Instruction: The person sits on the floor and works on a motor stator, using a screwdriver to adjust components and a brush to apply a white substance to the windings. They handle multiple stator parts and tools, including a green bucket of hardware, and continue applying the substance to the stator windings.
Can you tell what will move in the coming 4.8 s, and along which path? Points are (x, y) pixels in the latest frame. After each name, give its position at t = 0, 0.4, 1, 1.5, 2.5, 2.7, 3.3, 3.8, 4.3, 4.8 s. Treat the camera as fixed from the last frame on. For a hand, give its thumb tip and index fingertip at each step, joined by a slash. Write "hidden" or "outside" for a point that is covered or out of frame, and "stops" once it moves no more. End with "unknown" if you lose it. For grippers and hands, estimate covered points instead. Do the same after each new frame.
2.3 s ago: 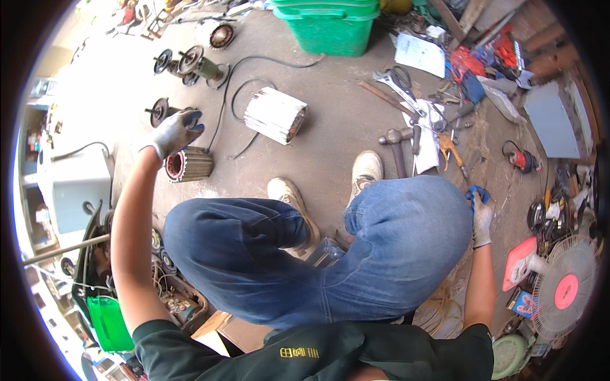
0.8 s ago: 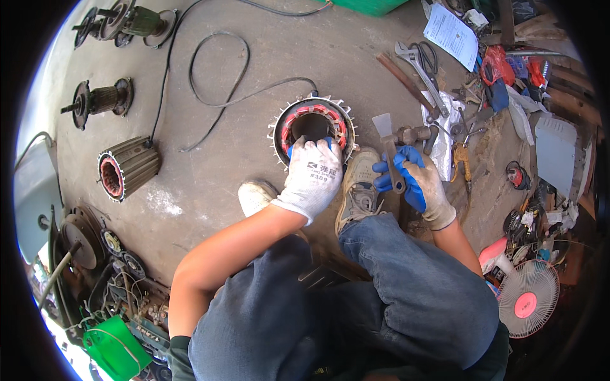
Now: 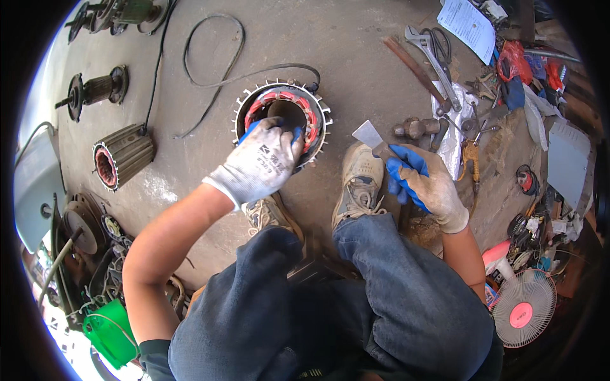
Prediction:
metal scraper with flat blade: (383, 150) (363, 145) (342, 124) (328, 148) (333, 150) (330, 152) (332, 148) (379, 149) (358, 192) (352, 167)
left hand: (287, 155)/(296, 132) (312, 174)/(293, 121) (311, 163)/(326, 119) (309, 167)/(324, 132) (304, 172)/(311, 147) (306, 174)/(310, 148) (308, 170)/(317, 134) (315, 198)/(321, 167) (316, 219)/(319, 193) (292, 235)/(297, 209)
right hand: (396, 168)/(386, 152) (386, 149)/(382, 128) (354, 123)/(366, 100) (345, 134)/(347, 116) (340, 145)/(347, 121) (341, 141)/(340, 124) (343, 144)/(349, 123) (397, 153)/(407, 129) (382, 205)/(372, 173) (375, 195)/(356, 145)

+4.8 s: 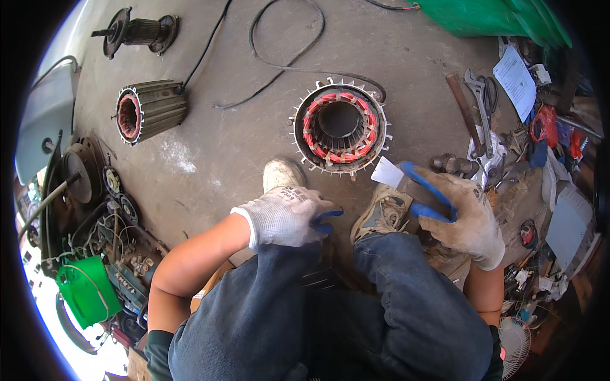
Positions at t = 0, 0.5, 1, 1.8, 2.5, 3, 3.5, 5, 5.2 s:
metal scraper with flat blade: (406, 185) (367, 181) (343, 191) (335, 182) (330, 183) (318, 168) (329, 205) (322, 160) (323, 144)
left hand: (321, 236)/(329, 211) (302, 195)/(286, 139) (327, 196)/(296, 121) (317, 184)/(294, 119) (311, 181)/(291, 123) (309, 177)/(292, 121) (311, 194)/(292, 121) (262, 147)/(257, 129) (298, 145)/(286, 99)
right hand: (420, 216)/(415, 166) (384, 225)/(372, 176) (362, 234)/(353, 191) (353, 227)/(342, 185) (348, 224)/(336, 186) (341, 218)/(327, 178) (349, 235)/(334, 195) (330, 203)/(326, 155) (321, 173)/(331, 149)

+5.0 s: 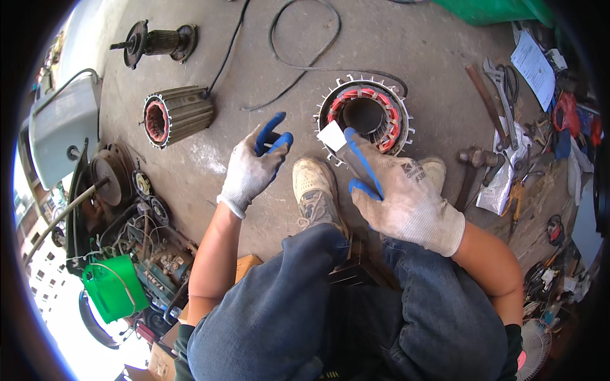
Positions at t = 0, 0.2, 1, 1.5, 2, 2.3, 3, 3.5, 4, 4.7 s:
metal scraper with flat blade: (347, 155) (347, 140) (337, 146) (334, 144) (338, 135) (338, 134) (305, 143) (354, 130) (343, 129) (323, 135)
left hand: (289, 146)/(283, 129) (323, 142)/(309, 98) (329, 130)/(321, 98) (327, 126)/(321, 99) (327, 122)/(321, 98) (333, 123)/(322, 100) (278, 112)/(292, 108) (311, 108)/(319, 92) (322, 126)/(323, 94) (302, 113)/(304, 100)
right hand: (356, 197)/(350, 150) (347, 169)/(356, 145) (329, 163)/(325, 166) (322, 153)/(312, 158) (329, 143)/(318, 150) (331, 141)/(319, 147) (309, 167)/(302, 164) (356, 144)/(344, 145) (343, 140)/(333, 146) (322, 152)/(320, 148)

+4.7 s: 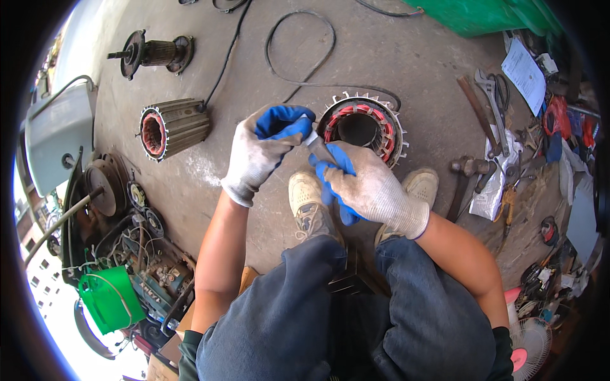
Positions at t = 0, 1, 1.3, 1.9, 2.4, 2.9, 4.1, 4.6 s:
metal scraper with flat blade: (320, 151) (451, 102) (446, 106) (383, 114) (372, 111) (369, 108) (375, 114) (364, 119)
left hand: (299, 130)/(301, 115) (309, 124)/(320, 103) (309, 105)/(312, 101) (352, 123)/(350, 88) (354, 113)/(355, 91) (341, 116)/(351, 92) (291, 82)/(288, 77) (347, 124)/(345, 94)
right hand: (320, 168)/(317, 164) (458, 123)/(446, 107) (452, 125)/(446, 109) (388, 141)/(386, 108) (380, 137)/(379, 112) (374, 138)/(375, 114) (389, 136)/(386, 100) (375, 143)/(373, 112)

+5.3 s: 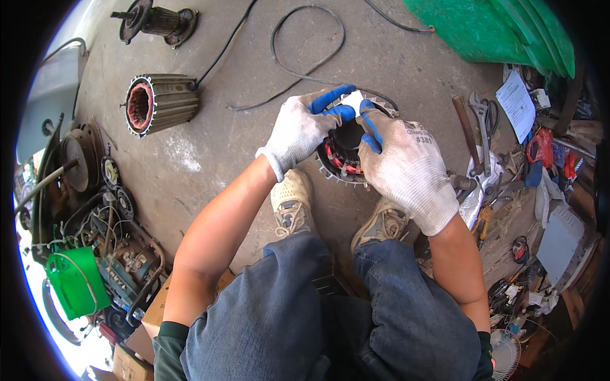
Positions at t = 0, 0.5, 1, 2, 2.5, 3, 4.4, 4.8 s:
metal scraper with flat blade: (363, 118) (362, 96) (391, 119) (377, 117) (391, 78) (457, 141) (416, 163) (414, 160)
left hand: (347, 115)/(346, 96) (333, 92)/(336, 86) (311, 74)/(307, 59) (355, 111)/(354, 92) (328, 43)/(339, 48) (312, 79)/(311, 63) (358, 185)/(394, 156) (357, 182)/(391, 155)
right hand: (369, 142)/(371, 119) (361, 117)/(367, 93) (394, 140)/(398, 112) (381, 139)/(383, 115) (402, 111)/(399, 82) (453, 166)/(457, 135) (431, 169)/(428, 149) (427, 156)/(427, 144)

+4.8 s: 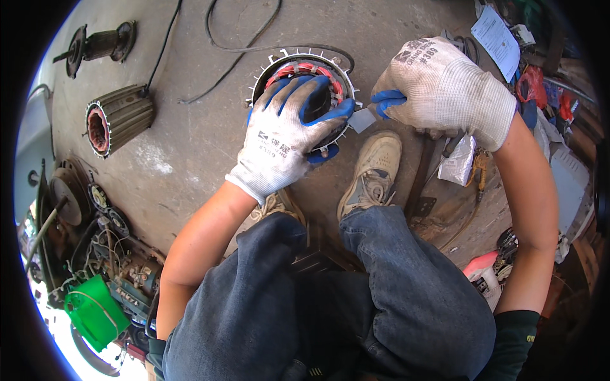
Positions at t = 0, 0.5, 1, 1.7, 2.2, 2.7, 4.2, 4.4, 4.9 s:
metal scraper with flat blade: (376, 111) (369, 122) (352, 138) (410, 100) (383, 94) (375, 95) (359, 116) (359, 118) (349, 132)
left hand: (320, 149)/(350, 111) (322, 151)/(346, 119) (319, 152)/(340, 127) (330, 151)/(342, 103) (338, 158)/(343, 103) (337, 151)/(352, 109) (332, 154)/(343, 127) (329, 155)/(338, 132) (321, 152)/(331, 140)
right hand: (391, 104)/(390, 90) (383, 118)/(388, 102) (371, 128)/(367, 111) (440, 113)/(424, 78) (415, 86)/(387, 73) (393, 106)/(367, 72) (378, 115)/(361, 95) (374, 121)/(361, 99) (361, 135)/(353, 108)

